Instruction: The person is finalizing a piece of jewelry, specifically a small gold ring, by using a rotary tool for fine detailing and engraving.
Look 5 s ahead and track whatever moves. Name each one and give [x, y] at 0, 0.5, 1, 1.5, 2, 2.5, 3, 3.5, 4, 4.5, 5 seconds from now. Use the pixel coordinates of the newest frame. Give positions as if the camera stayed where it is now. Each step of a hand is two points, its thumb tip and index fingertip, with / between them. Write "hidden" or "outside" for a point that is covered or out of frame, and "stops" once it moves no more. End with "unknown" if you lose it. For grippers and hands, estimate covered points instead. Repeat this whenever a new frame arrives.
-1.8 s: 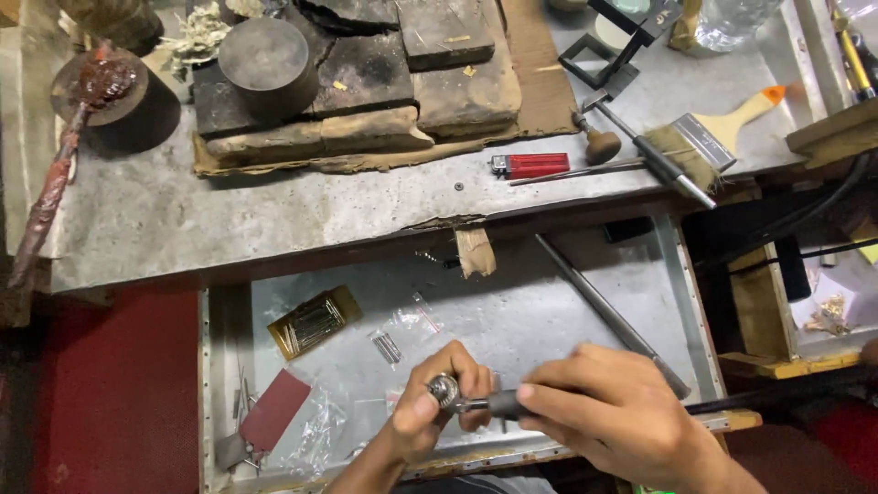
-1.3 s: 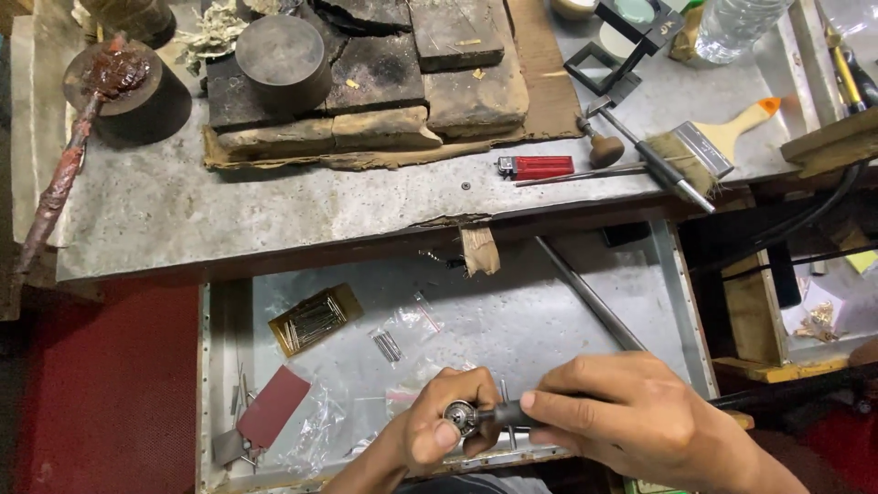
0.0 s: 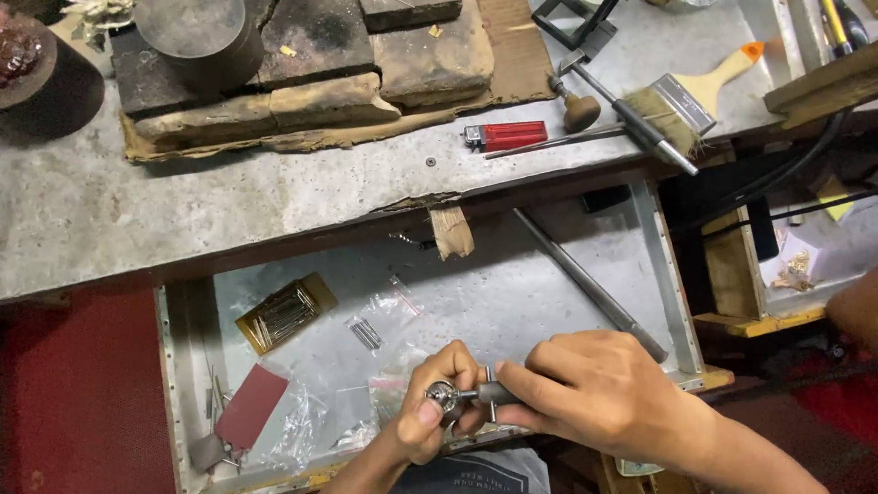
silver rotary tool handpiece: [444, 399] [446, 410] [452, 410] [470, 411] [476, 380] [471, 334] [481, 302] stops
chuck key with dark handle: [499, 392] [500, 409] [504, 409] [512, 418] [570, 332] [560, 307] stops
small gold ring: hidden hidden hidden hidden hidden hidden [445, 365] [438, 378] [428, 371] [436, 376] [435, 363]
small zip bag of dark drill bits: [380, 324] [380, 324] [380, 324] [380, 324] [380, 324] [380, 324] [362, 324] [348, 336] stops
left hand: [438, 399]/[462, 393] [440, 409]/[468, 407] [443, 409]/[472, 404] [490, 415]/[486, 407] [484, 362]/[487, 369] [463, 354]/[452, 324] [378, 382]/[369, 344] [437, 408]/[424, 363] [425, 391]/[424, 361] [436, 399]/[430, 362] [425, 378]/[426, 359]
right hand: [497, 411]/[506, 370] [498, 430]/[507, 385] [503, 426]/[512, 388] [502, 439]/[511, 383] [560, 355]/[579, 332] [489, 350]/[490, 327] [474, 329]/[481, 319] [448, 378]/[450, 372] [441, 367]/[430, 360] [440, 356]/[454, 372] [450, 363]/[433, 340]

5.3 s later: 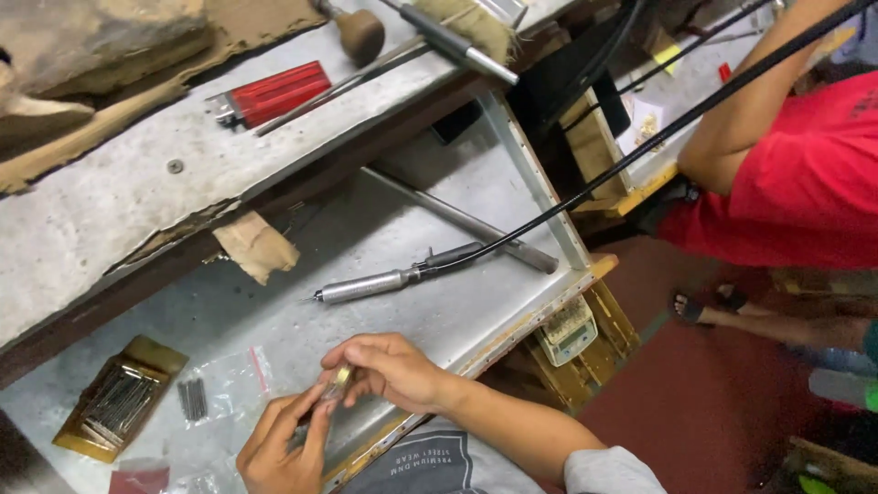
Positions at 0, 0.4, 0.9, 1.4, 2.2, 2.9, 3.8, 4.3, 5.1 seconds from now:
small gold ring: [342, 376] [334, 375] [326, 393] [355, 356] [284, 399] [282, 406] [208, 458] [238, 323] [193, 343]
clear zip bag of silver burs: hidden hidden hidden [297, 423] [284, 449] [284, 449] [284, 449] hidden hidden
left hand: [327, 400]/[322, 383] [329, 395]/[318, 375] [312, 396]/[315, 384] [290, 398]/[277, 378] [299, 406]/[295, 401] [294, 423]/[283, 408] [231, 459]/[229, 437] [261, 337]/[245, 321] [226, 350]/[212, 315]
right hand: [345, 354]/[325, 366] [348, 359]/[328, 362] [343, 381]/[333, 374] [360, 358]/[350, 344] [382, 344]/[357, 335] [345, 384]/[348, 377] [393, 396]/[397, 396] [324, 300]/[321, 290] [234, 343]/[225, 328]

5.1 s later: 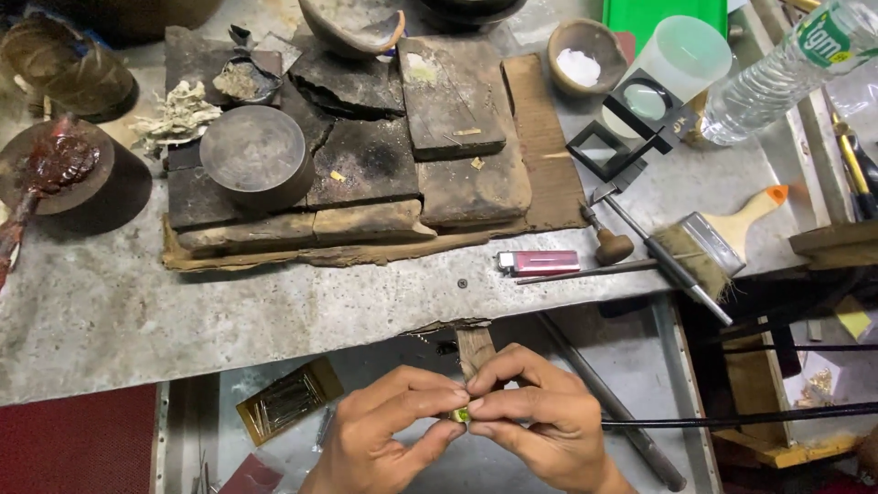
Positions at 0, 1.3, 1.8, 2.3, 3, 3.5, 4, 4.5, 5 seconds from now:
small gold ring: [462, 414] [466, 421] [468, 413] [469, 410] [471, 402] [465, 395] [476, 405] [472, 415] [472, 403]
left hand: [456, 424]/[463, 396] [460, 432]/[459, 406] [465, 431]/[460, 406] [470, 434]/[463, 407] [467, 428]/[467, 404] [467, 431]/[468, 401] [472, 431]/[468, 406] [467, 436]/[459, 403] [468, 428]/[465, 406]
right hand: [473, 425]/[470, 410] [476, 433]/[483, 418] [477, 427]/[483, 406] [479, 422]/[482, 407] [478, 414]/[486, 406] [479, 410]/[517, 406] [481, 416]/[508, 408] [482, 425]/[494, 417] [481, 414]/[488, 406]

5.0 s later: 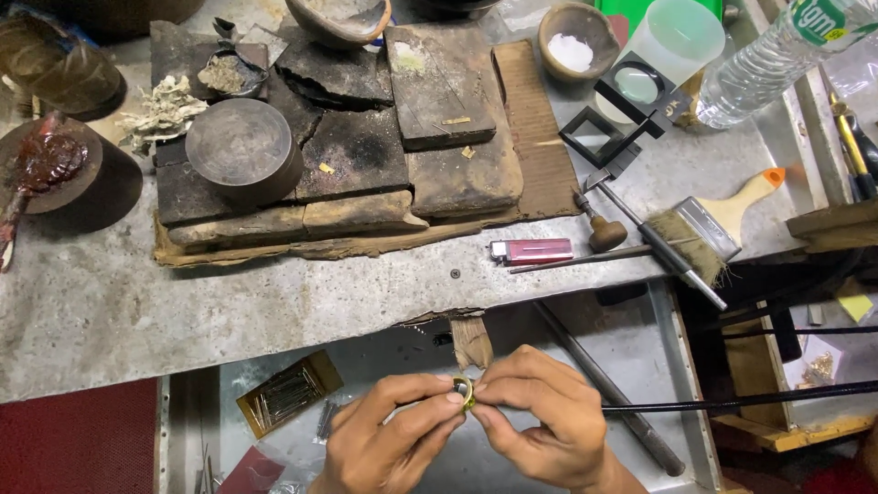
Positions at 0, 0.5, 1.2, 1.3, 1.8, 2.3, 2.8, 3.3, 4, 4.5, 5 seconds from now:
small gold ring: [464, 392] [467, 394] [466, 407] [467, 409] [464, 393] [467, 393] [467, 403] [467, 403] [466, 409] [461, 411] [449, 414]
left hand: [461, 417]/[456, 396] [466, 418]/[459, 396] [459, 422]/[456, 410] [454, 422]/[459, 412] [448, 418]/[464, 413] [456, 428]/[468, 410] [466, 425]/[456, 410] [465, 427]/[460, 413] [455, 428]/[458, 412] [459, 426]/[457, 396] [446, 415]/[453, 405]
right hand: [472, 403]/[479, 396] [476, 401]/[480, 392] [474, 417]/[483, 408] [476, 420]/[483, 408] [472, 406]/[507, 403] [479, 408]/[509, 397] [483, 416]/[490, 407] [482, 413]/[480, 407] [474, 423]/[488, 411] [471, 420]/[479, 406] [459, 417]/[461, 410]

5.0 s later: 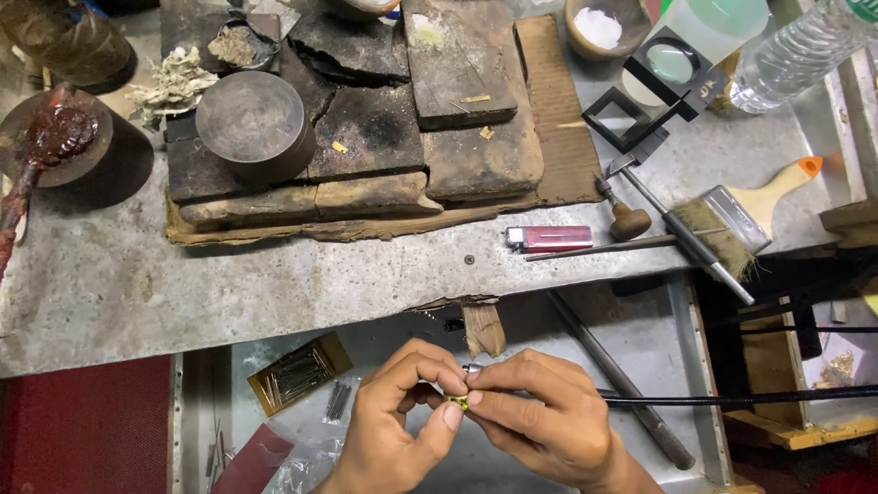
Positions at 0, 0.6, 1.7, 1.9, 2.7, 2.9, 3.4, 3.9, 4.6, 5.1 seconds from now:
small gold ring: [460, 402] [464, 391] [484, 397] [486, 398] [482, 399] [483, 403] [479, 399] [479, 400] [474, 400] [472, 404]
left hand: [456, 403]/[463, 393] [461, 400]/[464, 379] [493, 419]/[484, 394] [492, 420]/[485, 396] [488, 412]/[486, 384] [486, 417]/[486, 387] [478, 416]/[477, 382] [476, 415]/[475, 383] [473, 415]/[473, 393] [466, 415]/[472, 399]
right hand: [470, 406]/[472, 399] [482, 405]/[482, 385] [499, 406]/[513, 405] [507, 395]/[517, 398] [506, 397]/[494, 390] [509, 403]/[493, 392] [494, 407]/[497, 392] [497, 406]/[495, 396] [491, 416]/[490, 402] [496, 413]/[482, 412]

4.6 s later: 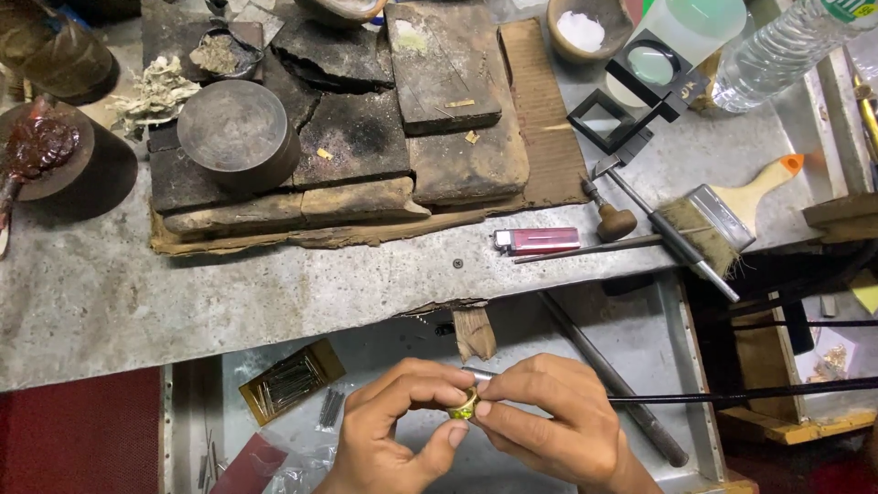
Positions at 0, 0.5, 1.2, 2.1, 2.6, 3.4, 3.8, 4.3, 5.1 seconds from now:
left hand: [463, 420]/[463, 398] [456, 421]/[462, 405] [470, 437]/[467, 396] [458, 419]/[467, 406] [456, 419]/[462, 411] [465, 427]/[462, 408] [472, 431]/[466, 384] stops
right hand: [480, 421]/[480, 407] [485, 418]/[471, 417] [474, 421]/[488, 408] [479, 419]/[475, 412] [471, 424]/[469, 415] [479, 412]/[483, 405] [489, 438]/[476, 411] [489, 437]/[474, 415] [480, 419]/[491, 389]

